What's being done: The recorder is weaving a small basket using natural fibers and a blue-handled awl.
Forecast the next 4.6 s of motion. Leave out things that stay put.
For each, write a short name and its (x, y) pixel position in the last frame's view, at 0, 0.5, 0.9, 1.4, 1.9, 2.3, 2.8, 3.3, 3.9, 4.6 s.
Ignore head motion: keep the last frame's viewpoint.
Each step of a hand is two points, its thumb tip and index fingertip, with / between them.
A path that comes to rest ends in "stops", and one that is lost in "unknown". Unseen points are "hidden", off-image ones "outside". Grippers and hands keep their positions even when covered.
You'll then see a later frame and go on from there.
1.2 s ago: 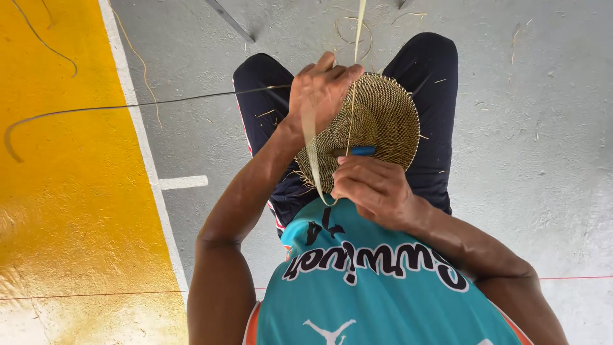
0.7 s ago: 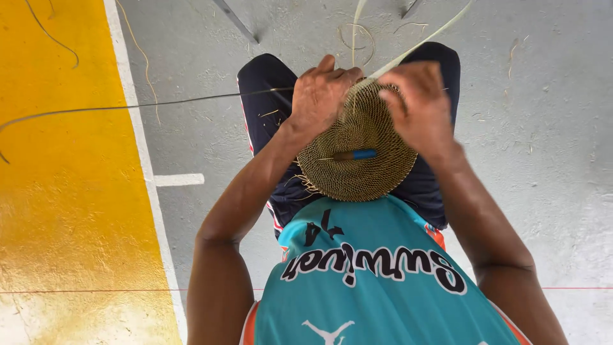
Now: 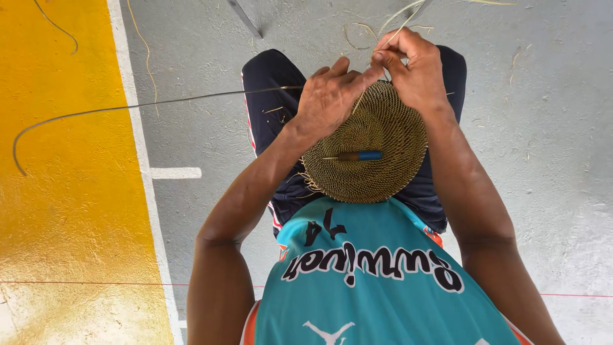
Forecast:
pale fiber strip: (393, 24) (374, 37) (364, 170) (386, 97) (392, 109) (384, 89) (392, 85) (391, 97) (385, 67) (369, 54)
long dark fiber strand: (139, 105) (141, 108) (133, 108) (154, 112) (164, 115) (161, 117) (149, 73) (144, 93) (153, 99) (147, 105)
left hand: (358, 85)/(374, 64) (354, 84)/(369, 67) (352, 80)/(370, 68) (352, 80)/(364, 54) (349, 84)/(360, 64) (351, 83)/(359, 68) (358, 75)/(358, 69) (357, 82)/(362, 70) (363, 84)/(359, 80) (360, 87)/(370, 75)
right hand: (379, 50)/(383, 50) (367, 102)/(370, 96) (521, 80)/(480, 63) (371, 52)/(373, 49) (375, 58)/(380, 56) (370, 63)/(375, 58) (366, 66)/(373, 46) (363, 74)/(371, 40) (376, 86)/(384, 78) (381, 93)/(381, 89)

